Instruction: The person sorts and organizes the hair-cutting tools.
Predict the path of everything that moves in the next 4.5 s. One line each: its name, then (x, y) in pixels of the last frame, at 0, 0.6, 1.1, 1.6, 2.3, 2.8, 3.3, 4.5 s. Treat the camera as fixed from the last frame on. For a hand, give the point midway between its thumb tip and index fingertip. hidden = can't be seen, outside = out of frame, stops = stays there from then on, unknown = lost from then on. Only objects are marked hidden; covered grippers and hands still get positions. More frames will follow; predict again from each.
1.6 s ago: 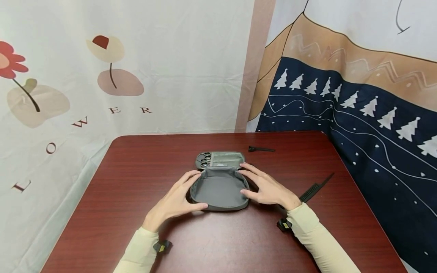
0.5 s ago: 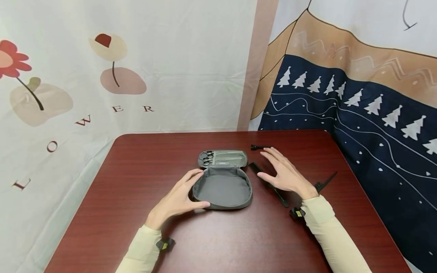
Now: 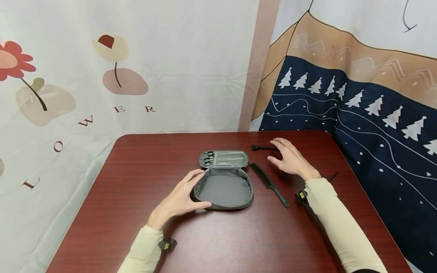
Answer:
black hair clip: (264, 149) (264, 148) (265, 150) (266, 151) (265, 152) (261, 155) (249, 165) (240, 176)
left hand: (201, 188) (201, 188) (201, 188) (201, 188) (201, 189) (201, 188) (206, 175) (224, 178)
right hand: (265, 150) (264, 148) (266, 152) (267, 153) (269, 156) (264, 160) (253, 168) (245, 177)

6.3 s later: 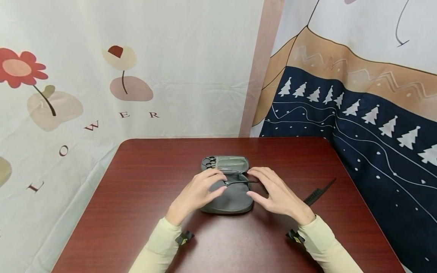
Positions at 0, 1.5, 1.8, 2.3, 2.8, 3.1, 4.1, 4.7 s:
black hair clip: (238, 182) (224, 182) stops
left hand: (220, 185) (205, 185) (208, 183) (210, 182) (209, 183) (208, 183) (211, 185) (211, 181)
right hand: (241, 185) (242, 194) stops

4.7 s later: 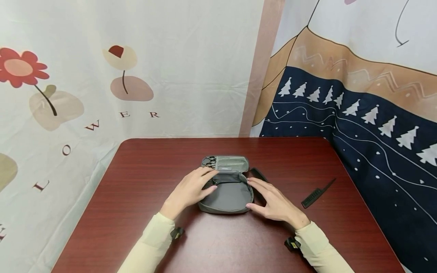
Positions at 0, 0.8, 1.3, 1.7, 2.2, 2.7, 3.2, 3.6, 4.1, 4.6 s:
left hand: (211, 180) (203, 190) (204, 193) stops
right hand: (242, 194) (242, 194) (242, 194) (242, 194) (244, 191) (264, 187) (294, 188) (312, 191) (324, 188) (325, 187)

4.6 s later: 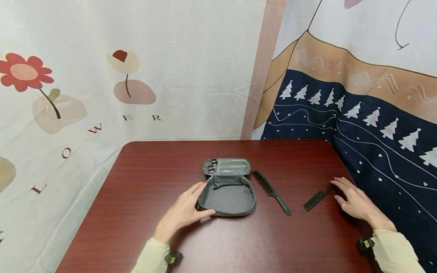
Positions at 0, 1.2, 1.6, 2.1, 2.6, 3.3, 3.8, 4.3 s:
black rat-tail comb: (321, 196) (320, 197) (319, 195) (318, 191) (317, 185) (285, 169) (262, 169) (253, 170)
right hand: (327, 189) (330, 197) (330, 197) (329, 197) (328, 192) (297, 176) (276, 174) (266, 173)

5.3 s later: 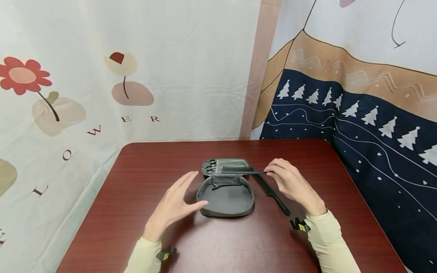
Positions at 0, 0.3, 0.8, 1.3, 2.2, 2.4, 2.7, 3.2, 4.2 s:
black rat-tail comb: (248, 171) (247, 171) (245, 174) (241, 178) (237, 183) (237, 183) (237, 183) (237, 182) (229, 185)
left hand: (196, 188) (200, 179) (213, 177) (220, 180) (220, 185) (220, 185) (220, 185) (219, 184) (219, 188)
right hand: (262, 173) (262, 174) (259, 176) (257, 177) (253, 180) (253, 180) (253, 180) (251, 181) (240, 185)

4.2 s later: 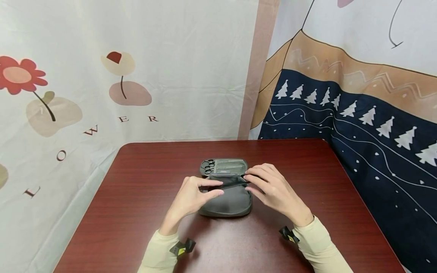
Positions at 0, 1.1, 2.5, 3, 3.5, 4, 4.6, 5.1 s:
black rat-tail comb: (228, 185) (228, 185) (234, 173) (231, 175) (230, 176) (230, 177) (228, 177) (224, 174)
left hand: (218, 189) (218, 188) (223, 176) (224, 179) (224, 180) (224, 179) (222, 180) (215, 177)
right hand: (239, 185) (242, 182) (236, 183) (232, 186) (231, 186) (231, 185) (235, 176) (242, 171)

